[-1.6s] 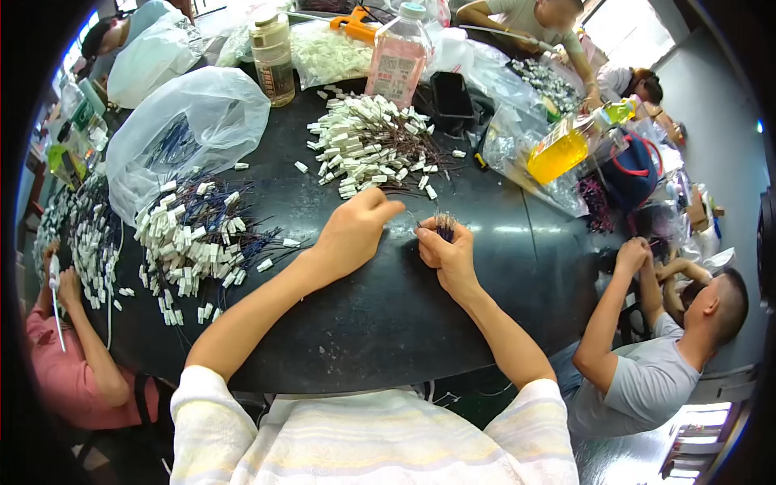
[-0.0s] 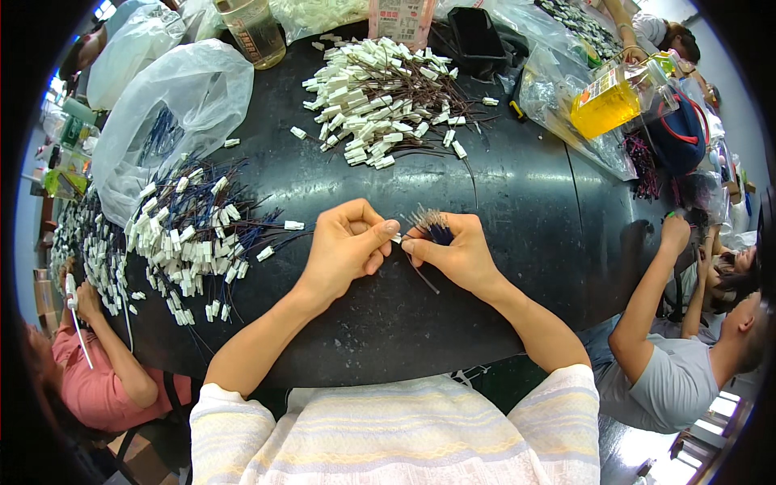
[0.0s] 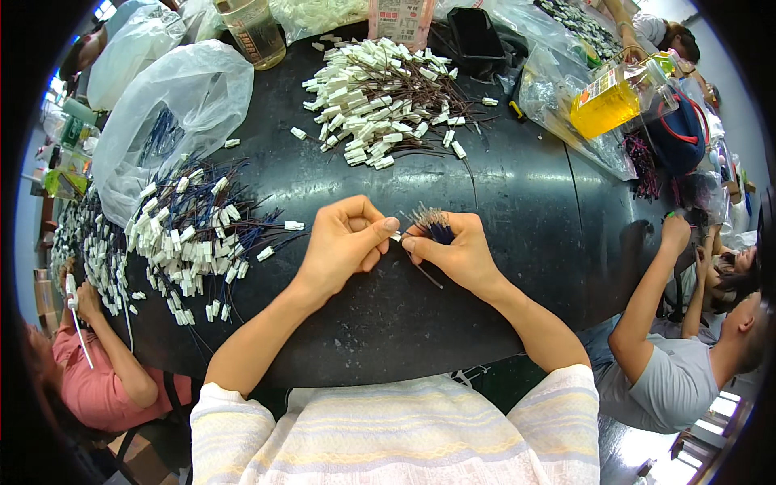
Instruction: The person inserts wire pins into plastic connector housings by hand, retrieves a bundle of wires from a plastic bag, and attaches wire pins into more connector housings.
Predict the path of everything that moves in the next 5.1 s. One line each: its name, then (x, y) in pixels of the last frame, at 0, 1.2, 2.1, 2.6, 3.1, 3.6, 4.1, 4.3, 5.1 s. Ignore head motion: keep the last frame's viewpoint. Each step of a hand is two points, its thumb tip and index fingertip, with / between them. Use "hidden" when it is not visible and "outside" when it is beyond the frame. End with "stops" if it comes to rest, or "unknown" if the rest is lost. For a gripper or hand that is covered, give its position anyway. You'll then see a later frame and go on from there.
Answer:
bundle of blue wires with metal pins: (438, 230) (450, 223) (440, 216) (441, 215) (444, 221) (448, 221) (446, 221) stops
bunch of wired white connectors: hidden (405, 245) (393, 230) (394, 227) (396, 226) (400, 228) (401, 230) (395, 225) (394, 234)
white connector with brown wire: hidden hidden hidden hidden (378, 209) (389, 219) (400, 222) (395, 219) hidden
left hand: (391, 220)/(384, 227) (378, 218)/(382, 208) (367, 168)/(369, 154) (359, 197)/(356, 188) (364, 217)/(362, 207) (372, 221)/(374, 215) (383, 227)/(389, 219) (376, 204)/(381, 188) (380, 211)/(388, 202)
right hand: (407, 242)/(412, 244) (422, 231)/(422, 232) (419, 224)/(420, 222) (428, 223)/(425, 226) (419, 231)/(422, 232) (420, 230)/(422, 232) (419, 231)/(421, 233) (420, 225)/(421, 229) (418, 231)/(422, 241)

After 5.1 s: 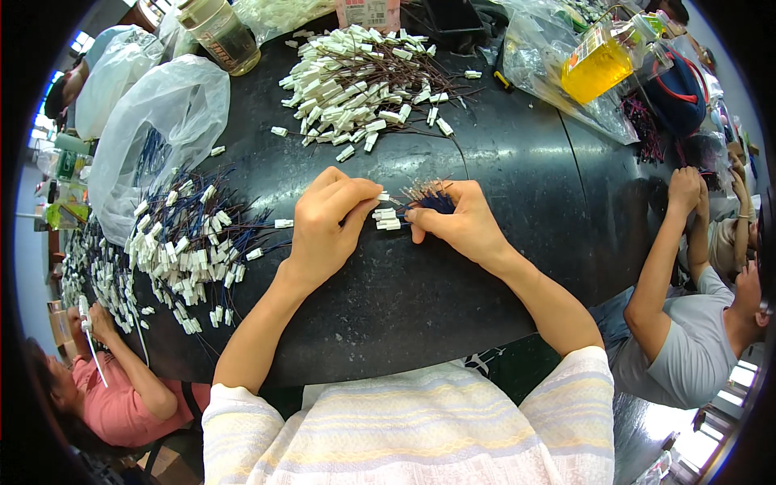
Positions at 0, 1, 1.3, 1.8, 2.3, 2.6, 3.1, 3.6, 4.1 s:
white connector with brown wire: (344, 153) (351, 161) (374, 190) (389, 205) hidden hidden hidden hidden hidden
white connector with brown wire: hidden hidden (395, 158) (395, 158) (395, 158) (393, 160) (386, 196) (395, 207) (399, 217)
left hand: (370, 197)/(376, 187) (346, 171)/(343, 161) (367, 197)/(371, 190) (378, 211)/(382, 202) (379, 199)/(379, 184) (393, 166)/(387, 152) (376, 203)/(377, 195) (384, 214)/(382, 205) (387, 223)/(388, 213)
right hand: (411, 214)/(417, 225) (414, 207)/(413, 208) (413, 205)/(411, 204) (414, 204)/(412, 204) (414, 211)/(410, 210) (420, 204)/(417, 209) (411, 213)/(408, 217) (420, 210)/(417, 210) (414, 218)/(418, 217)

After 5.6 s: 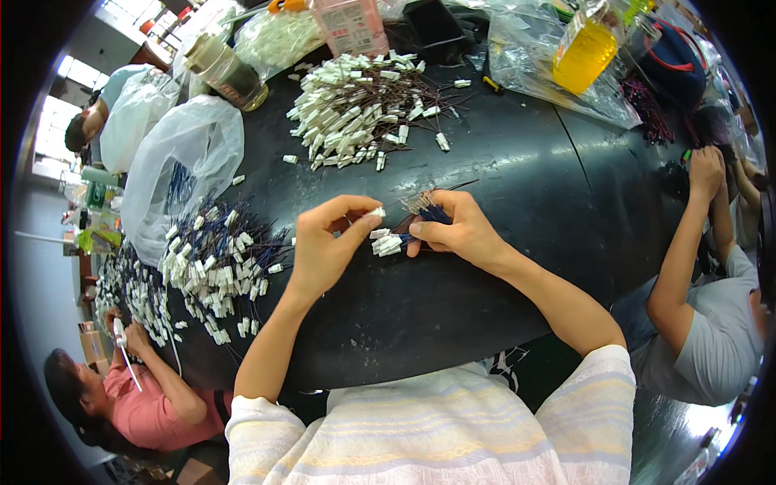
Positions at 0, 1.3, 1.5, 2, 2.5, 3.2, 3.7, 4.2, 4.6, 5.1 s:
bundle of blue wires with metal pins: (432, 212) (438, 218) (437, 219) (463, 219) (423, 224) (413, 232) (412, 234) (434, 218) (434, 229) (427, 225)
bunch of wired white connectors: (386, 242) (391, 251) (391, 254) (425, 267) (402, 275) (392, 284) (393, 286) (389, 263) (388, 269) (383, 246)
white connector with brown wire: (433, 143) (433, 143) (433, 143) (433, 143) (367, 224) (362, 233) (367, 237) (372, 244) (381, 245) hidden
white connector with brown wire: (377, 213) (385, 234) (390, 239) hidden hidden hidden hidden hidden hidden hidden
left hand: (375, 215)/(376, 206) (376, 237)/(379, 224) (383, 241)/(386, 227) (402, 222)/(405, 196) (375, 228)/(373, 219) (367, 235)/(373, 231) (371, 237)/(377, 233) (380, 245)/(383, 241) (390, 248)/(391, 244) (400, 244)/(393, 228)
right hand: (415, 226)/(412, 222) (417, 240)/(418, 241) (415, 241)/(417, 244) (445, 243)/(445, 245) (423, 235)/(423, 253) (413, 244)/(414, 263) (412, 247)/(416, 266) (417, 236)/(415, 234) (410, 246)/(414, 248) (403, 237)/(402, 243)

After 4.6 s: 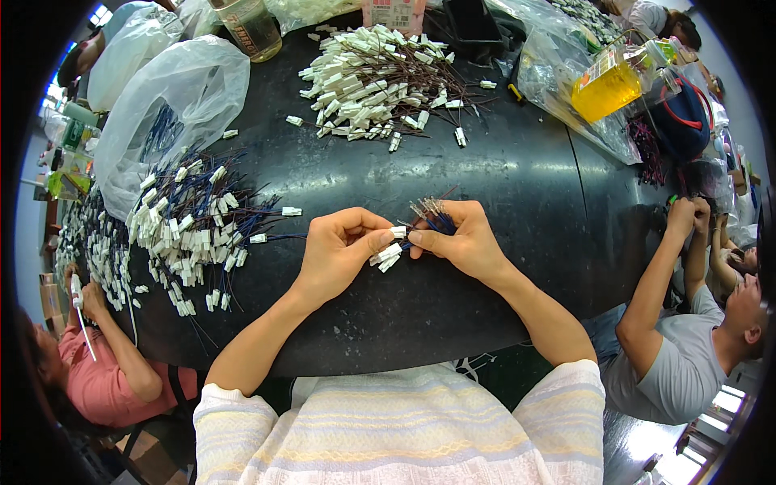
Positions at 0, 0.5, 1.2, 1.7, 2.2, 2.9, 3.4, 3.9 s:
bundle of blue wires with metal pins: (440, 222) (435, 217) (479, 192) (473, 185) (447, 210) (442, 218) (448, 206) (447, 204)
bunch of wired white connectors: (387, 256) (385, 232) hidden hidden hidden hidden hidden hidden
white connector with brown wire: hidden hidden hidden hidden (384, 211) (400, 226) (403, 214) (395, 219)
left hand: (392, 234)/(391, 231) (404, 232)/(399, 214) (166, 194)/(160, 178) (359, 125)/(361, 111) (381, 217)/(378, 205) (390, 233)/(389, 223) (393, 215)/(390, 207) (354, 168)/(351, 161)
right hand: (413, 236)/(416, 238) (409, 225)/(405, 231) (474, 174)/(458, 176) (457, 175)/(448, 181) (420, 214)/(426, 212) (414, 227)/(422, 222) (416, 215)/(422, 212) (421, 210)/(424, 217)

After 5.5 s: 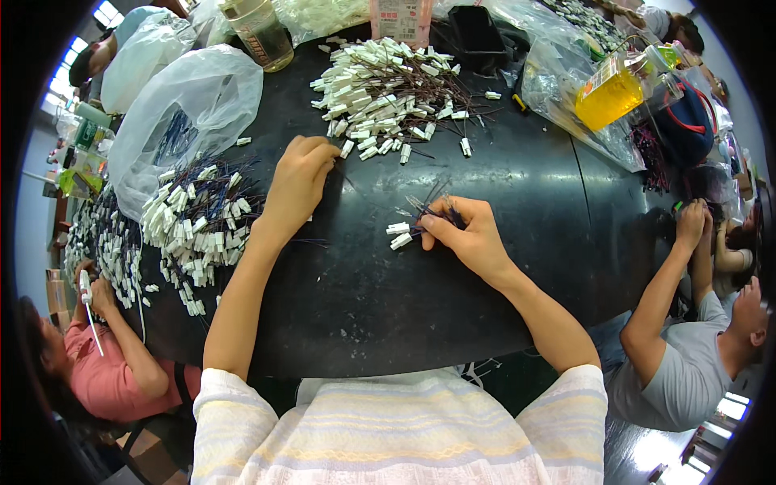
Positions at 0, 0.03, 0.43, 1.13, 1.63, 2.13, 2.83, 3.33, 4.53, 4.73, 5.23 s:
bundle of blue wires with metal pins: (449, 216) (450, 217) (445, 225) (439, 231) (441, 228) (443, 222) (443, 225) (442, 230) (441, 230) (443, 230) (455, 214)
white connector with brown wire: (400, 241) (402, 241) (400, 252) (397, 253) (398, 261) (398, 251) (395, 250) (394, 252) (391, 254) (393, 255) hidden
white connector with brown wire: (398, 228) (399, 227) (395, 232) (392, 237) (391, 253) (392, 243) (393, 237) (393, 240) hidden hidden hidden
white connector with brown wire: hidden hidden (373, 217) (381, 224) (390, 236) (393, 225) (393, 226) (393, 230) hidden hidden hidden
white connector with brown wire: hidden hidden hidden hidden hidden hidden (359, 215) (373, 229) (393, 237) (396, 237) hidden
left hand: (331, 161)/(337, 150) (331, 167)/(337, 156) (367, 218)/(369, 208) (374, 231)/(379, 216) (385, 243)/(381, 219) (377, 229)/(379, 208) (357, 219)/(356, 214) (369, 237)/(367, 227) (382, 244)/(384, 233) (388, 245)/(391, 235) (397, 193)/(399, 182)
right hand: (426, 221)/(428, 231) (426, 222)/(428, 231) (418, 230)/(423, 230) (416, 239)/(423, 232) (417, 240)/(421, 238) (417, 233)/(420, 228) (418, 233)/(420, 227) (417, 236)/(417, 230) (416, 240)/(419, 238) (415, 242)/(421, 241) (433, 224)/(434, 224)

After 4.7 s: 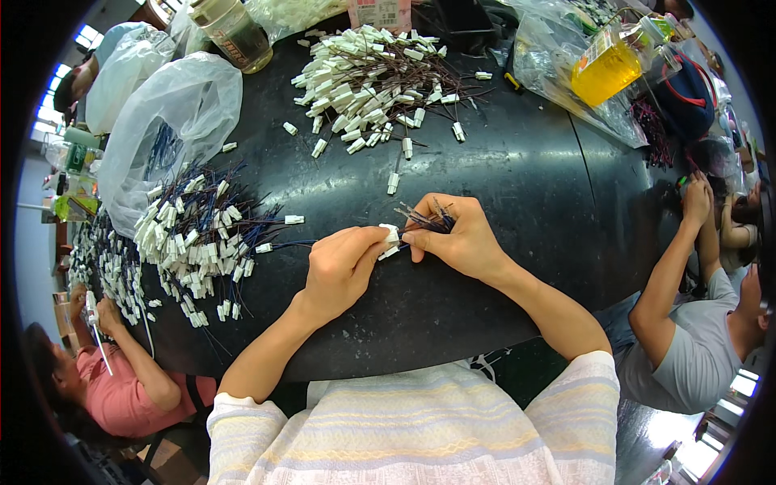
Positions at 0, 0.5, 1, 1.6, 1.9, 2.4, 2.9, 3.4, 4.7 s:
bundle of blue wires with metal pins: (438, 222) (448, 204) (430, 221) (435, 216) (432, 223) (428, 222) (408, 215) (417, 213) (435, 220)
white connector with brown wire: (393, 183) (382, 186) (377, 210) (381, 226) (389, 229) (390, 229) (371, 223) (378, 220) (398, 229)
white connector with brown wire: (407, 148) (407, 148) (407, 148) (407, 148) (407, 148) (407, 148) (408, 140) (408, 131) (385, 225)
left hand: (382, 242)/(384, 232) (387, 187)/(388, 175) (370, 214)/(383, 200) (379, 231)/(381, 219) (381, 234)/(384, 223) (384, 234)/(385, 224) (541, 256)/(551, 248) (404, 141)/(413, 126) (364, 232)/(368, 224)
right hand: (409, 236)/(415, 235) (427, 216)/(428, 216) (409, 231)/(411, 235) (417, 225)/(416, 221) (409, 230)/(411, 228) (402, 233)/(406, 230) (385, 226)/(388, 220) (396, 225)/(396, 220) (414, 234)/(416, 227)

